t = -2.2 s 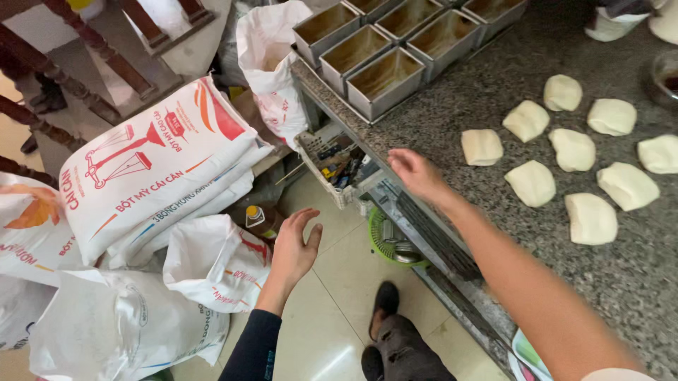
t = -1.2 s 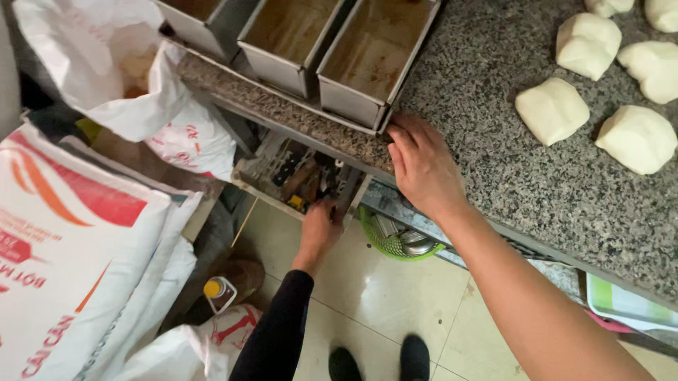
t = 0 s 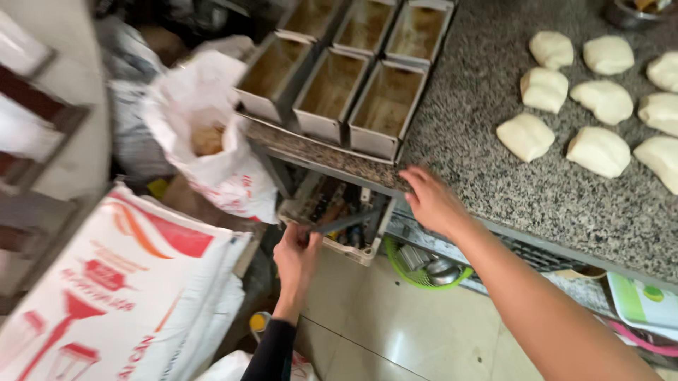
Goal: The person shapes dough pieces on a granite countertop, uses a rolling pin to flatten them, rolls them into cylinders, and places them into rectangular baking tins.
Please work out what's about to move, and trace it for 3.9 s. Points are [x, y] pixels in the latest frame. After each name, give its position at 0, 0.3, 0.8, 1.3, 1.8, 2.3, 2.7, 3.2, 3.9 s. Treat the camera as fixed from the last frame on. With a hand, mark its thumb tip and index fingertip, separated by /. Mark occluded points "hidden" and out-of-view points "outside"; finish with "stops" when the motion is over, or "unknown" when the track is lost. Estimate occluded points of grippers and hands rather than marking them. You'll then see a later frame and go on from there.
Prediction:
gray rolling pin: [344, 222] [364, 252] outside outside outside stops
piece of white dough: [661, 161] [661, 161] [661, 161] [661, 161] [641, 187] outside outside outside outside
left hand: [314, 232]/[304, 232] [301, 245]/[304, 240] [578, 218]/[556, 190] [608, 197]/[598, 181] [588, 165]/[576, 155] outside outside outside outside
right hand: [407, 193]/[402, 171] [394, 268]/[393, 217] outside outside [610, 171]/[610, 169] outside outside outside outside

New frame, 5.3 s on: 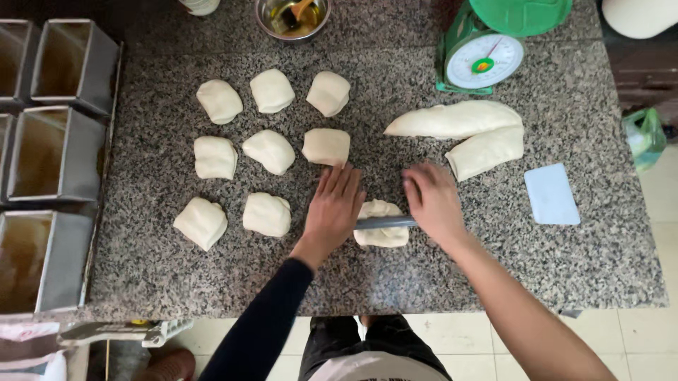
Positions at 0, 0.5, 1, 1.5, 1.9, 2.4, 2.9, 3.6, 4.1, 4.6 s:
gray rolling pin: [381, 222] [381, 224] [382, 250] [381, 246] [371, 188] [378, 177] [293, 156] [297, 163] stops
left hand: [360, 195]/[354, 170] [360, 186]/[345, 155] [360, 251]/[340, 223] [344, 262]/[346, 234] [353, 160]/[338, 127] [356, 192]/[357, 160] [325, 192]/[314, 163] [366, 217]/[368, 196] [370, 243]/[369, 221] [376, 257]/[372, 227]
right hand: [408, 184]/[409, 178] [401, 181]/[416, 159] [406, 242]/[413, 212] [415, 250]/[416, 229] [389, 148]/[406, 115] [397, 107]/[416, 72] [386, 177]/[382, 153] [381, 215]/[379, 197] [382, 237]/[381, 219] [384, 256]/[383, 230]

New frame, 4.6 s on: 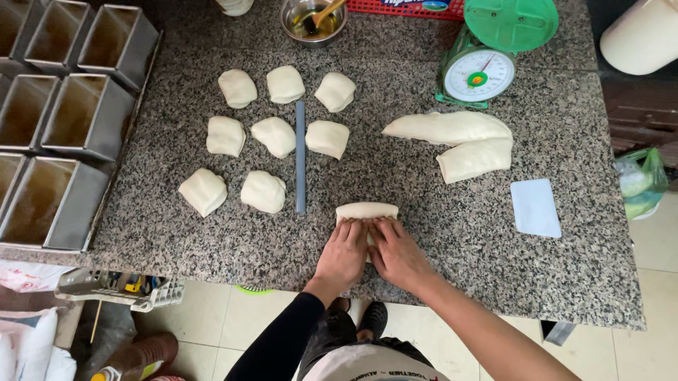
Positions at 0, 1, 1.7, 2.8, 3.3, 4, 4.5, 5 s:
piece of white dough: [367, 214] [369, 230] [370, 238] [370, 257] [388, 266] [69, 213] [74, 187] [52, 193]
left hand: [363, 250]/[363, 221] [364, 257]/[363, 226] [367, 274]/[367, 243] [371, 302]/[369, 273] [373, 282]/[391, 241] [90, 221]/[36, 182] [64, 208]/[71, 205] [20, 173]/[26, 164]
right hand: [371, 250]/[373, 226] [376, 261]/[378, 229] [377, 276]/[380, 244] [382, 300]/[381, 276] [390, 276]/[393, 241] [141, 192]/[142, 177] [133, 175]/[139, 167] [214, 170]/[229, 151]

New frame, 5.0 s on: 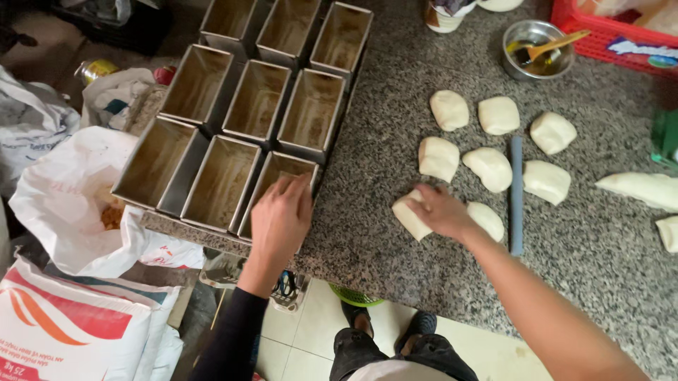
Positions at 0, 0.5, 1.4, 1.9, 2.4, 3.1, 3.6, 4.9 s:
gray rolling pin: [516, 195] [516, 195] [516, 195] [516, 195] [516, 195] [520, 205] [600, 269] [600, 320]
piece of white dough: [292, 204] [299, 217] hidden hidden hidden hidden hidden hidden
piece of white dough: [413, 216] [436, 215] outside [619, 291] outside [594, 273] [583, 270] [583, 270]
left hand: [306, 188]/[307, 180] [417, 203]/[409, 184] outside/[651, 253] [605, 246]/[604, 268] outside [525, 234]/[511, 206] [588, 274]/[596, 242] [554, 332]/[565, 305]
right hand: [414, 200]/[423, 181] [437, 203]/[437, 194] outside/[658, 253] [641, 260]/[606, 266] [672, 246]/[643, 236] [581, 291]/[591, 255] [620, 277]/[618, 267] [626, 328]/[624, 307]

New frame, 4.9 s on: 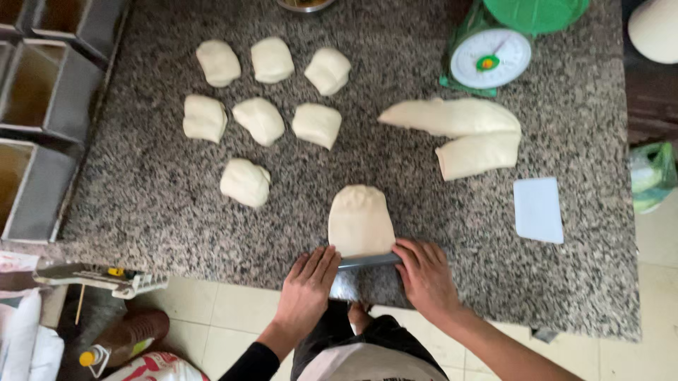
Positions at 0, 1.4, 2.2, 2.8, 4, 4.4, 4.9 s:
gray rolling pin: [367, 260] [293, 116] [286, 130] stops
piece of white dough: [360, 222] [360, 222] [358, 203] [356, 200] [358, 216] [362, 229] [358, 225]
left hand: [325, 280]/[335, 251] [293, 171]/[279, 138] [350, 216]/[351, 186] [352, 225]/[351, 195] [353, 255]/[352, 224] [354, 248]/[354, 224] [358, 269]/[355, 238]
right hand: [399, 263]/[399, 243] [396, 135]/[401, 122] [360, 216]/[362, 194] [362, 227]/[363, 202] [362, 257]/[363, 228] [366, 248]/[366, 221] [364, 270]/[366, 238]

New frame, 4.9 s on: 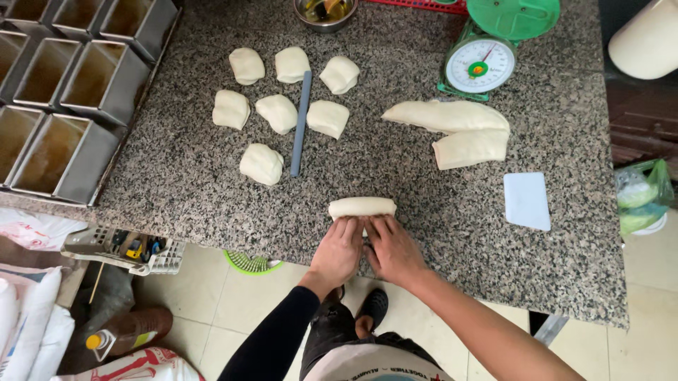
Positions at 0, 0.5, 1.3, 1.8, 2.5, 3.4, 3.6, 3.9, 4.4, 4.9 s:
piece of white dough: [362, 208] [366, 214] [363, 223] [364, 224] [381, 239] outside outside [55, 140] [49, 157] [49, 157]
left hand: [360, 250]/[359, 219] [361, 255]/[360, 226] [357, 265]/[358, 236] [362, 262]/[360, 231] [364, 254]/[380, 214] outside outside [25, 148]/[27, 138] [12, 96]/[20, 82] [166, 146]/[176, 126]
right hand: [366, 251]/[369, 221] [369, 255]/[372, 227] [369, 265]/[370, 238] [371, 262]/[373, 234] [380, 251]/[386, 219] [35, 132]/[51, 124] [37, 108]/[51, 106] [67, 106]/[78, 106] [187, 105]/[190, 103] [252, 158]/[271, 149]

